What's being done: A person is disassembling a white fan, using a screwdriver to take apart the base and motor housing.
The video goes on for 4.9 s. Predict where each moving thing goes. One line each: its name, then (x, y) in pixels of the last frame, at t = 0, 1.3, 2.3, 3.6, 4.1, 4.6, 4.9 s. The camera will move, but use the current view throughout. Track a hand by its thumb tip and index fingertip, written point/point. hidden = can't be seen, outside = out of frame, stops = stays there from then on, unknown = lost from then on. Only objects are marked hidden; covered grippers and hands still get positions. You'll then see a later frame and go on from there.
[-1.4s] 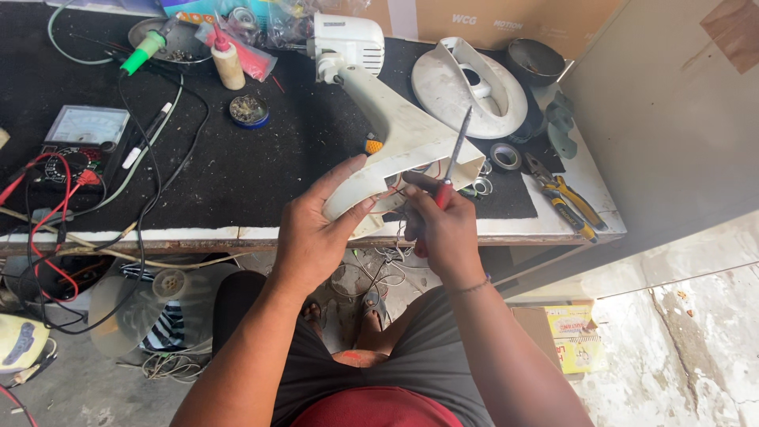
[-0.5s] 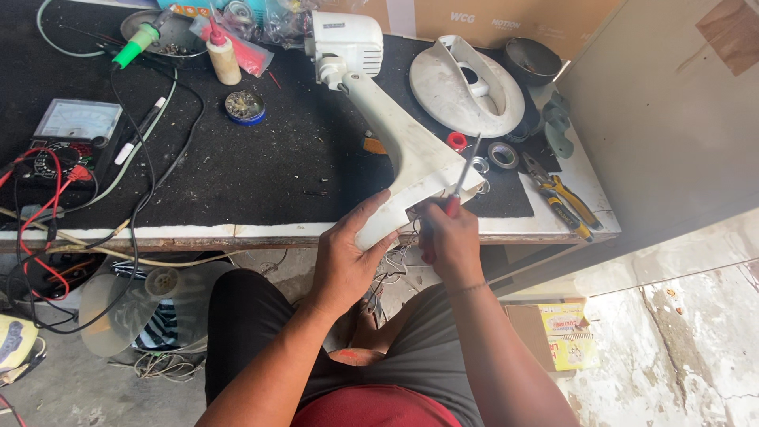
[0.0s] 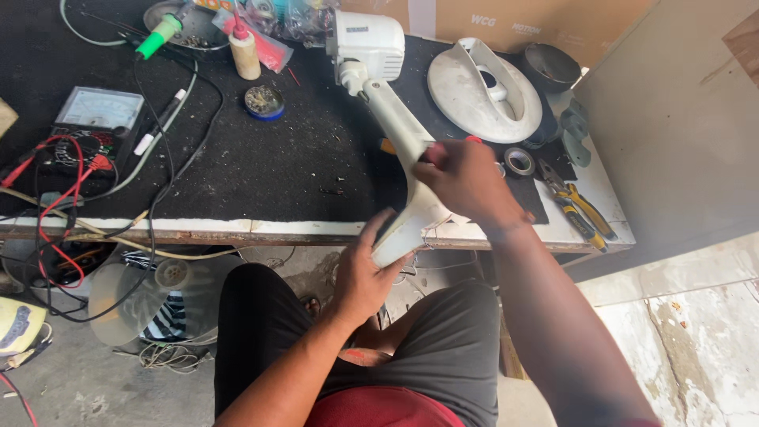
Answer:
white fan body with motor housing: (407, 136) (415, 142) (406, 145) (393, 146) stops
red-handled screwdriver: (457, 145) (449, 235) (527, 245) (529, 199) (521, 178) stops
switch block with blue buttons: hidden hidden (498, 283) (420, 296) (413, 277) (404, 276) (394, 261)
left hand: (408, 258)/(392, 214) (426, 260)/(399, 215) (394, 255)/(381, 212) (425, 305)/(407, 267) (402, 284)/(397, 251) (388, 265)/(387, 217) (373, 249)/(380, 223)
right hand: (421, 176)/(433, 180) (419, 238)/(417, 245) (516, 280)/(487, 268) (518, 216)/(520, 206) (517, 187)/(523, 171) (434, 284)/(423, 269) (426, 286)/(428, 275)

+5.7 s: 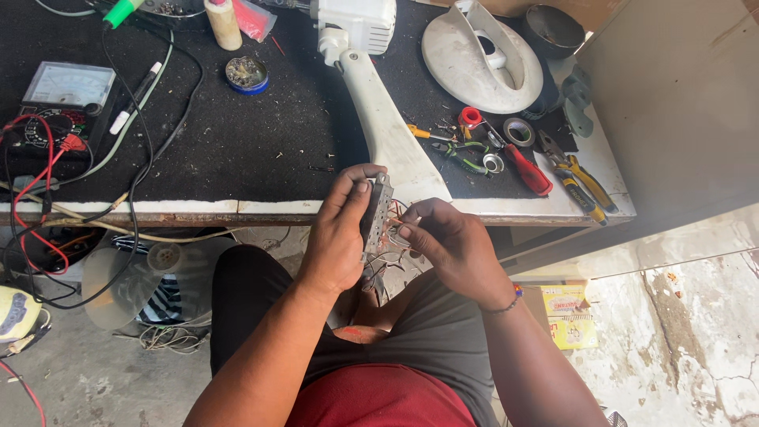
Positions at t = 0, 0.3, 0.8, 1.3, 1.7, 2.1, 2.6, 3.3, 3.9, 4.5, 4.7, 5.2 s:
white fan body with motor housing: (381, 119) (381, 119) (381, 119) (381, 119) (372, 116) (410, 135) (393, 160) (339, 178) (422, 202) (407, 205) (409, 203) (411, 217)
switch block with blue buttons: (376, 215) (372, 205) (392, 263) (380, 255) (370, 246) hidden hidden (313, 321) (419, 325) (464, 335) (465, 326) (469, 326)
left hand: (361, 189)/(377, 175) (362, 179)/(379, 164) (416, 279)/(413, 244) (408, 305)/(411, 262) (339, 227)/(335, 204) (319, 143)/(319, 133) (287, 30)/(359, 16) (334, 37)/(211, 19) (352, 142)/(264, 61) (347, 159)/(298, 109) (352, 153)/(296, 104) (369, 160)/(308, 101)
right hand: (398, 235)/(401, 224) (401, 232)/(405, 220) (435, 249)/(434, 234) (407, 148)/(422, 116) (350, 119)/(382, 89) (373, 131)/(392, 86) (378, 184)/(397, 114) (386, 234)/(373, 162) (408, 189)/(414, 162) (393, 197)/(384, 174) (394, 197)/(388, 171) (397, 210)/(402, 176)

